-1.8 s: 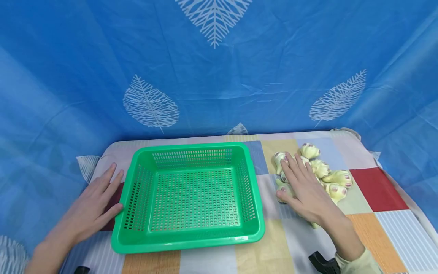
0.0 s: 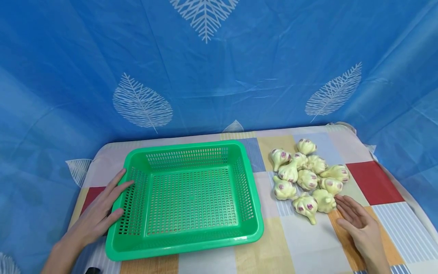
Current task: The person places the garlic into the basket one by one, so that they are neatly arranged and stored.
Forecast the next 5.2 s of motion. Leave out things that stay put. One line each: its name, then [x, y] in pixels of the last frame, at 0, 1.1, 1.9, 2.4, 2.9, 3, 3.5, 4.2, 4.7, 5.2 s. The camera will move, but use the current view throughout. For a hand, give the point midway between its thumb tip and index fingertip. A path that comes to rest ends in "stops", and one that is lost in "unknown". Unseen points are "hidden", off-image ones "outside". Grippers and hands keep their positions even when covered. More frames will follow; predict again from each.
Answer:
garlic bulb: [324, 201] [318, 199] [326, 194] [302, 182] [283, 175] [278, 174] [249, 170] [208, 170] [180, 170] [162, 175]
right hand: [343, 206] [319, 197] [331, 192] [307, 179] [287, 171] [281, 170] [250, 168] [206, 169] [177, 169] [158, 174]

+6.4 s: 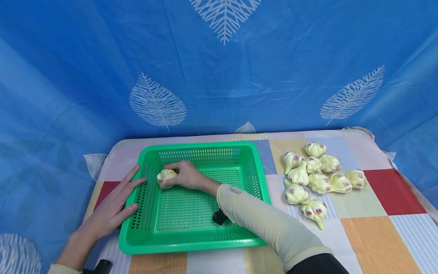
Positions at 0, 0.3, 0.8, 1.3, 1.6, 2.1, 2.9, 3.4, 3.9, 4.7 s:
right hand: [162, 177] [161, 181] [160, 180] [164, 177] [165, 182] [175, 189] [217, 186] [249, 188] [291, 194] [335, 219]

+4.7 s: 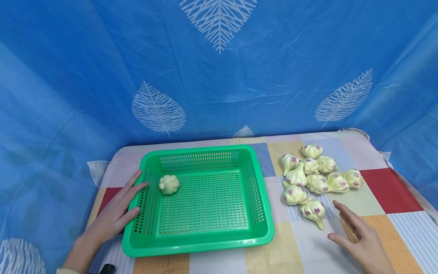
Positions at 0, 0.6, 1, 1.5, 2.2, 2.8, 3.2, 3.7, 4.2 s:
garlic bulb: [313, 211] [313, 211] [313, 210] [313, 208] [317, 208] [309, 198] [291, 185] [260, 173] [230, 167]
right hand: [333, 217] [327, 217] [320, 210] [320, 209] [323, 208] [317, 197] [298, 185] [267, 172] [233, 167]

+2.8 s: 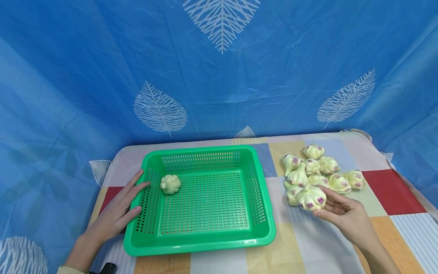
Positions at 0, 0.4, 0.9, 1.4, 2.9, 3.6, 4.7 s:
garlic bulb: [311, 199] [293, 186] [262, 173] [232, 168] [189, 179] stops
right hand: [318, 198] [300, 186] [269, 173] [235, 167] [187, 179] [187, 180] [183, 175]

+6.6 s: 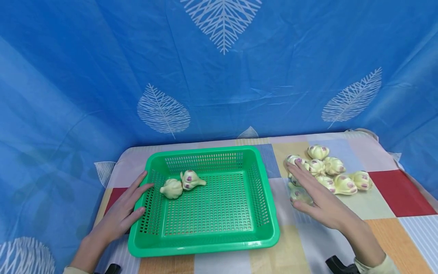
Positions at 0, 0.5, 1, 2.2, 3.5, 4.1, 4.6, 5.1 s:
garlic bulb: [361, 180] [361, 180] [361, 180] [362, 180] [368, 172] [332, 162] [293, 160] [255, 167]
right hand: [291, 184] [336, 196] [374, 204] [367, 175] [373, 169] [338, 158] [296, 156] [256, 165]

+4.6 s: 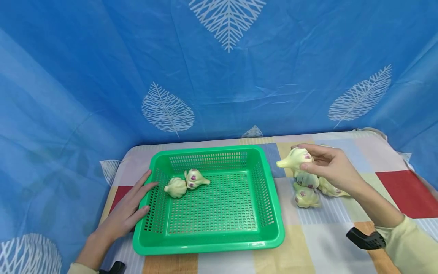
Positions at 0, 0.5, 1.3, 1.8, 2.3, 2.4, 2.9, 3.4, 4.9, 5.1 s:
garlic bulb: [298, 160] [260, 166] [220, 178] [214, 179] [209, 178] stops
right hand: [302, 155] [261, 165] [217, 177] [210, 182] [206, 184] [207, 184] [210, 187] [208, 176] [266, 195] [277, 200]

